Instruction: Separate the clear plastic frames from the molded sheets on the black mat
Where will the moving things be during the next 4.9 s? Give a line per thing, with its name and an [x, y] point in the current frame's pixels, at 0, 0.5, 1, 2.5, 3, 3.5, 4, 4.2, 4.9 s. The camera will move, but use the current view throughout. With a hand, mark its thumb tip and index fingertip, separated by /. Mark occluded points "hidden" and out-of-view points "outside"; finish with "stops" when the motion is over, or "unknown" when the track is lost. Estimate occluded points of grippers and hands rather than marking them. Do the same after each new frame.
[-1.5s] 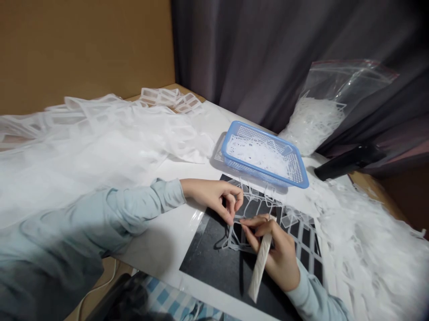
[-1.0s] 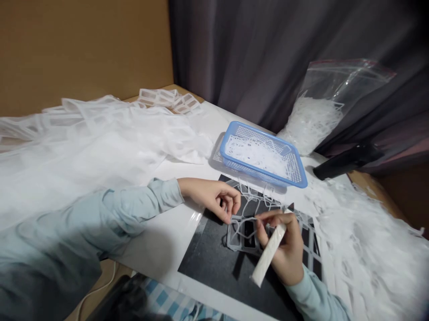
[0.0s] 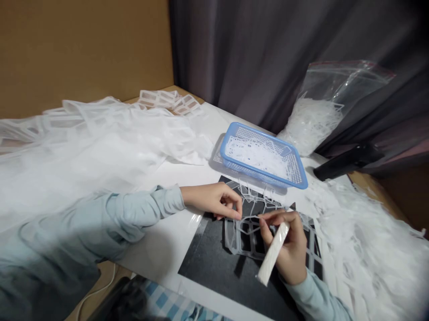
white-handled craft knife: [273, 252] [281, 250] [296, 239] [285, 252] [288, 253] [303, 242] [292, 251] [290, 253] [290, 255]
clear rectangular plastic frame: [250, 226] [255, 226] [273, 222] [254, 227] [257, 229] [277, 218] [264, 224] [260, 224] [259, 221]
left hand: [242, 222]/[238, 222] [234, 225]/[229, 225] [230, 224]/[226, 225] [251, 221]/[242, 222] [257, 217]/[245, 224] [259, 235]/[244, 235] [258, 219]/[258, 207] [257, 226]/[256, 214] [258, 232]/[257, 222]
right hand: [262, 222]/[274, 226] [268, 218]/[283, 224] [280, 211]/[296, 218] [265, 218]/[279, 224] [268, 218]/[283, 225] [286, 209]/[301, 219] [272, 217]/[288, 225] [270, 218]/[287, 226] [269, 218]/[284, 226]

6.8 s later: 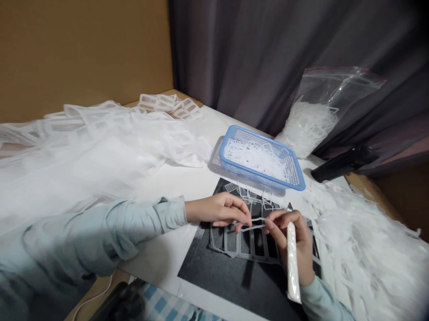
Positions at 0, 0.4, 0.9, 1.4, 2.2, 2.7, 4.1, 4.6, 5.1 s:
white-handled craft knife: [292, 258] [294, 237] [291, 256] [274, 271] [255, 297] [297, 263] [292, 260] [296, 262] [299, 257]
clear molded plastic grid sheet: [263, 231] [263, 231] [263, 227] [262, 229] [262, 228] [267, 220] stops
clear rectangular plastic frame: [253, 225] [234, 183] [234, 189] [234, 189] [234, 189] hidden hidden hidden hidden
left hand: [252, 221]/[250, 227] [242, 189]/[243, 179] [222, 256]/[208, 233] [223, 261]/[209, 233] [223, 263]/[208, 233] [251, 222]/[242, 215] [245, 216]/[243, 219] [245, 220]/[243, 222] [243, 226]/[242, 226]
right hand: [267, 221]/[283, 229] [280, 210]/[280, 212] [254, 241]/[248, 239] [239, 263]/[239, 268] [234, 265]/[227, 263] [262, 232]/[260, 228] [258, 231]/[256, 230] [261, 231]/[257, 228] [264, 228]/[261, 227]

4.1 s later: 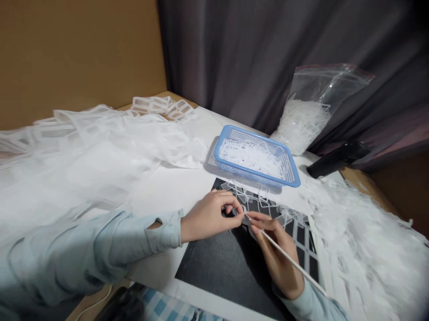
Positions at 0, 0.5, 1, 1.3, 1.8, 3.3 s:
clear plastic scrap strip: hidden hidden hidden hidden [247, 220] [240, 230]
left hand: [241, 215]/[239, 218] [241, 219]/[239, 221] [239, 225]/[238, 225] [238, 227]/[236, 226] [236, 231]/[233, 229] [235, 229]/[224, 227]
right hand: [254, 229]/[252, 228] [257, 229]/[253, 226] [259, 226]/[256, 225] [261, 225]/[258, 223] [260, 222]/[256, 221] [249, 230]/[247, 229]

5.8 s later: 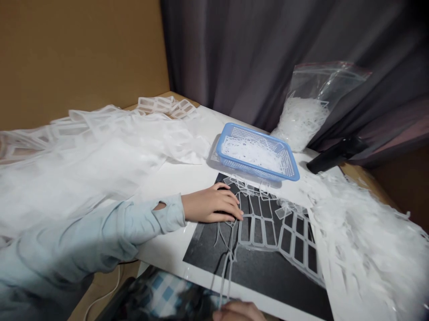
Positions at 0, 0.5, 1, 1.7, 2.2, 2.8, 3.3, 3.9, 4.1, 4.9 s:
white-handled craft knife: hidden hidden hidden [296, 227] [299, 242] [291, 255] [280, 260] [268, 272] [304, 249] [296, 241]
clear rectangular plastic frame: [246, 229] [246, 229] [246, 229] [246, 229] [246, 229] [246, 229] [246, 229] [242, 224] [262, 211] [253, 203]
left hand: [234, 222]/[245, 224] [234, 222]/[245, 224] [235, 213]/[243, 217] [231, 245]/[238, 245] [226, 251]/[236, 245] [225, 253]/[234, 246] [226, 249]/[234, 245] [223, 249]/[236, 247] [224, 248]/[238, 247] [229, 257]/[249, 250]

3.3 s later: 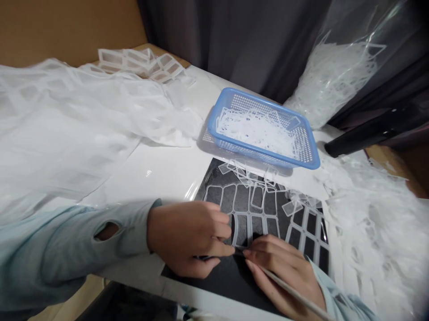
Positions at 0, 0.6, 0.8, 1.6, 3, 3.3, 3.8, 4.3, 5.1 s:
white-handled craft knife: [290, 289] [272, 303] [329, 279] [315, 263] [292, 308] [298, 299] [288, 299] [286, 316] [321, 294]
clear molded plastic grid sheet: [263, 216] [263, 216] [264, 218] [269, 222] [269, 223] [269, 223] [269, 222] [266, 220] [267, 216]
clear rectangular plastic frame: [241, 231] [240, 228] [268, 214] [254, 202] stops
left hand: [216, 261]/[227, 255] [214, 261]/[230, 259] [214, 260]/[232, 259] [220, 270]/[247, 262] [221, 271]/[244, 259] [222, 263]/[242, 252] [223, 264]/[245, 252] [223, 267]/[245, 252] [243, 241]/[241, 245]
right hand: [254, 263]/[243, 261] [255, 258]/[241, 251] [289, 226]/[282, 212] [269, 254]/[267, 263] [267, 276]/[257, 276] [269, 266]/[258, 265] [266, 269]/[256, 269] [263, 268]/[251, 256] [265, 255]/[258, 253]

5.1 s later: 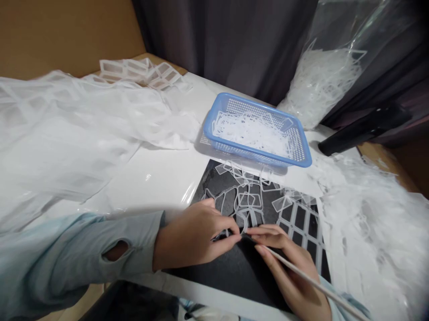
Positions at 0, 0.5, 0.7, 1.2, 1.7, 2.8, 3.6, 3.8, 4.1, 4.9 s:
white-handled craft knife: [310, 281] [294, 285] [298, 285] [305, 286] [303, 282] [304, 288] [303, 283] [299, 286] [291, 287] [278, 299]
left hand: [240, 237]/[237, 241] [243, 249]/[237, 254] [237, 246]/[233, 251] [231, 252]/[224, 258] [234, 261]/[234, 249] [222, 254]/[221, 253] [225, 257]/[229, 254] [225, 258]/[227, 251] [225, 258]/[231, 254] [224, 255]/[227, 252]
right hand: [260, 248]/[253, 247] [252, 252]/[244, 247] [251, 251]/[245, 247] [257, 249]/[252, 249] [253, 254]/[250, 257] [253, 253]/[246, 253] [251, 252]/[251, 263] [251, 252]/[247, 262] [254, 253]/[246, 263] [250, 260]/[243, 258]

